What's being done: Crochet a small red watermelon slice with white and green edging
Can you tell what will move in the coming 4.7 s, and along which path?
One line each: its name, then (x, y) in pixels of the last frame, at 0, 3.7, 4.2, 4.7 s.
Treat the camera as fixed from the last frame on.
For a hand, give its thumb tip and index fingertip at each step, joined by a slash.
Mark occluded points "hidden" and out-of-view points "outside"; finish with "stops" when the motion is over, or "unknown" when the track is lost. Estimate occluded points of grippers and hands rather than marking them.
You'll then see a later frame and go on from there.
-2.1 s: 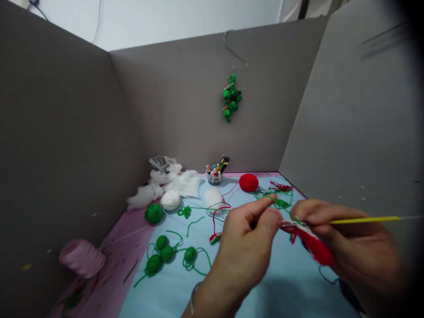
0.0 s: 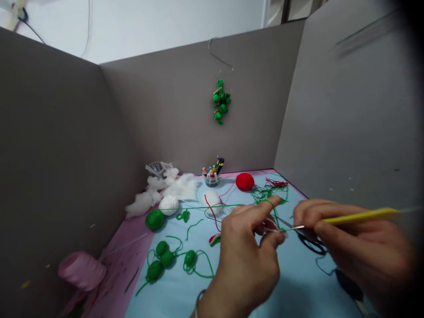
yellow crochet hook: (354, 217) hidden (305, 220) (309, 206)
red and white crochet piece: (270, 229) (267, 230) (264, 226) (265, 217)
green working yarn strand: (275, 210) (265, 214) (267, 216) (262, 205)
left hand: (282, 232)/(281, 198) (285, 239)/(283, 211) (306, 238)/(281, 218) (289, 221)/(272, 207)

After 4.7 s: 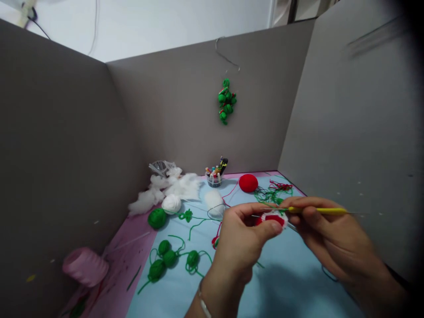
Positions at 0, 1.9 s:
yellow crochet hook: (319, 210) (328, 277)
left hand: (300, 225)/(280, 210) (299, 227)/(271, 194)
right hand: (302, 209)/(293, 205) (302, 243)/(282, 242)

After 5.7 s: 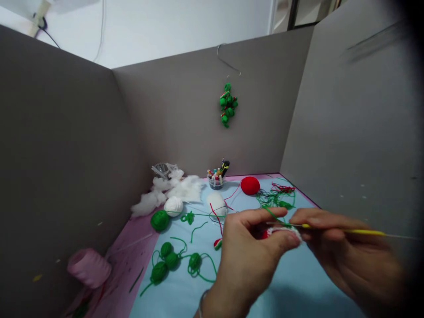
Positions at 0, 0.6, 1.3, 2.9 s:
yellow crochet hook: (348, 231) (312, 212) (330, 272) (361, 223)
red and white crochet piece: (278, 233) (273, 225) (268, 228) (268, 234)
green working yarn strand: (273, 216) (265, 205) (267, 208) (278, 223)
left hand: (316, 238)/(290, 210) (293, 224)/(269, 192) (295, 221)/(270, 197) (326, 248)/(297, 227)
right hand: (329, 231)/(313, 223) (308, 208)/(295, 205) (299, 247)/(290, 239) (348, 229)/(328, 227)

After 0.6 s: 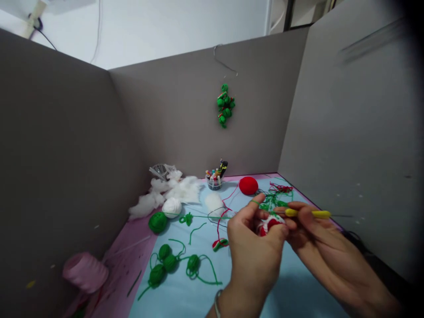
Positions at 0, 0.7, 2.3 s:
yellow crochet hook: (308, 213) (327, 273) (356, 223)
red and white crochet piece: (270, 226) (265, 229) (265, 236)
green working yarn strand: (262, 206) (264, 209) (275, 224)
left hand: (289, 225)/(266, 193) (292, 222)/(267, 198) (322, 249)/(294, 228)
right hand: (304, 208)/(292, 206) (296, 248)/(287, 240) (343, 230)/(324, 228)

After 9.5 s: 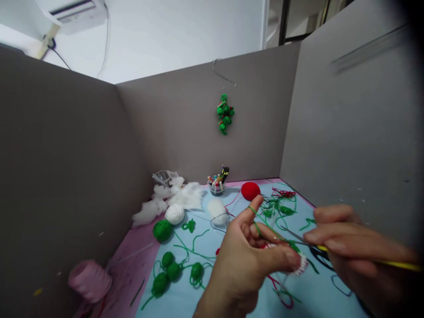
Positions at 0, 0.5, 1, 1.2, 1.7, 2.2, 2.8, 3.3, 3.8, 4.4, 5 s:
yellow crochet hook: (345, 257) (362, 227) (349, 258) (323, 223) (302, 245) (319, 265) (312, 267) (317, 288) (333, 309) (306, 277) outside
red and white crochet piece: (291, 259) (282, 259) (281, 244) (275, 239) (253, 266) (270, 271) (265, 275) (262, 273) (279, 287) (268, 276) (274, 291)
green working yarn strand: (265, 223) (270, 225) (266, 219) (261, 221) (242, 247) (258, 254) (255, 259) (253, 258) (264, 268) (259, 262) (265, 267)
left hand: (324, 276)/(259, 199) (325, 277)/(271, 203) (317, 247)/(269, 202) (304, 243)/(266, 207) (271, 265)/(242, 225) (284, 274)/(255, 234) (273, 271)/(258, 247) (272, 270)/(257, 248) (287, 288)/(260, 245) (280, 274)/(268, 254) (291, 291)/(263, 251)

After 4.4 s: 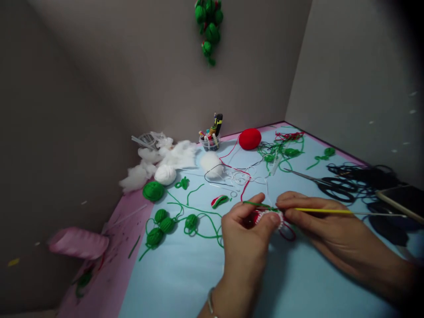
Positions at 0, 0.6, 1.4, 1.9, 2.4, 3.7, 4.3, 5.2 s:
yellow crochet hook: (321, 211) (338, 267) (354, 211) (346, 203) (322, 202) (341, 229) (337, 213) (347, 236)
red and white crochet piece: (266, 217) (274, 231) (261, 227) (262, 229) (267, 220) (261, 220) stops
green working yarn strand: (256, 205) (263, 209) (255, 207) (262, 215) (257, 207) stops
left hand: (283, 213)/(267, 195) (302, 229)/(260, 194) (286, 227)/(257, 191) (290, 230)/(268, 198) (285, 218)/(268, 203) (272, 217)/(252, 192) (274, 217)/(253, 193) (268, 216)/(255, 194)
right hand: (282, 215)/(278, 214) (291, 243)/(276, 226) (309, 215)/(304, 215) (315, 214)/(308, 216) (297, 203)/(287, 203) (295, 224)/(284, 225) (296, 210)/(291, 213) (297, 228)/(281, 226)

